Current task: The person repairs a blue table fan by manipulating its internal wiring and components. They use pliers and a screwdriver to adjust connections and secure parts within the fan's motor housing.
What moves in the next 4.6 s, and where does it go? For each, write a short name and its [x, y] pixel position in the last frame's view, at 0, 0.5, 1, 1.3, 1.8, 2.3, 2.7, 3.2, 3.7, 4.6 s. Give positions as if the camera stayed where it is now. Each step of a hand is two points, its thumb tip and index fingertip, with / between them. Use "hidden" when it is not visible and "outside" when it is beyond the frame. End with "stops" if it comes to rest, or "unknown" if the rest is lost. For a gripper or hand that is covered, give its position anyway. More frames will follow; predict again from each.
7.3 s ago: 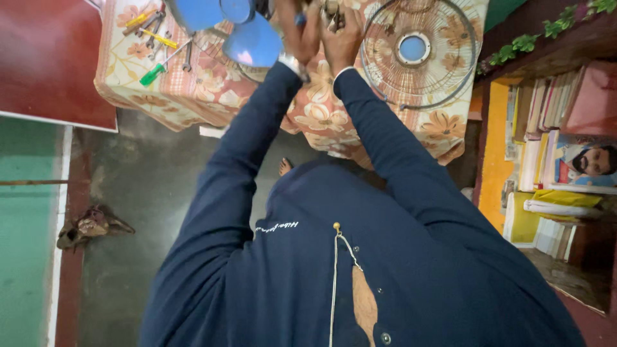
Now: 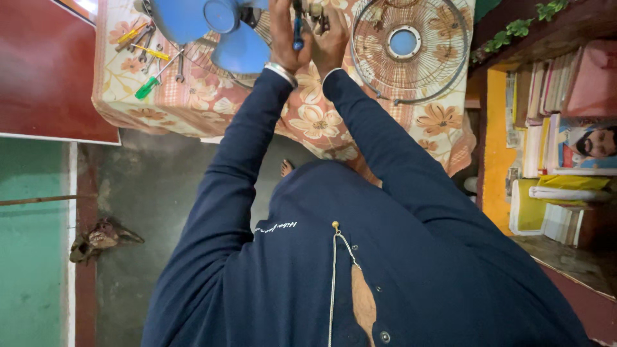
blue-handled pliers: [298, 27] [292, 15] [286, 2] [309, 15] outside [321, 53] outside outside outside [308, 0]
right hand: [307, 27]/[318, 16] [307, 22]/[321, 17] [305, 16]/[317, 15] [318, 20]/[322, 11] [315, 21]/[325, 16] [312, 20]/[326, 17] [314, 23]/[326, 17] [309, 17]/[324, 14] [312, 24]/[327, 19] [322, 11]/[329, 14]

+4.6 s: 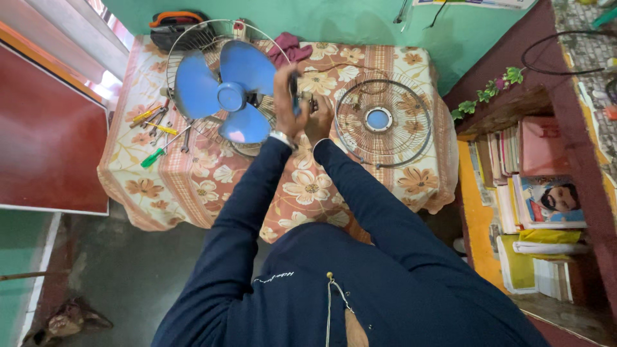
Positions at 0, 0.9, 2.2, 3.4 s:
blue-handled pliers: [294, 94] [289, 102] [260, 168] [246, 176]
small metal fan component: [309, 102] [305, 102] [272, 103] [272, 103]
left hand: [303, 97]/[293, 68] [293, 107]/[276, 73] [241, 170]/[241, 168] [282, 166]/[280, 156]
right hand: [303, 97]/[309, 99] [296, 103]/[306, 99] [309, 157]/[303, 149] [288, 157]/[287, 158]

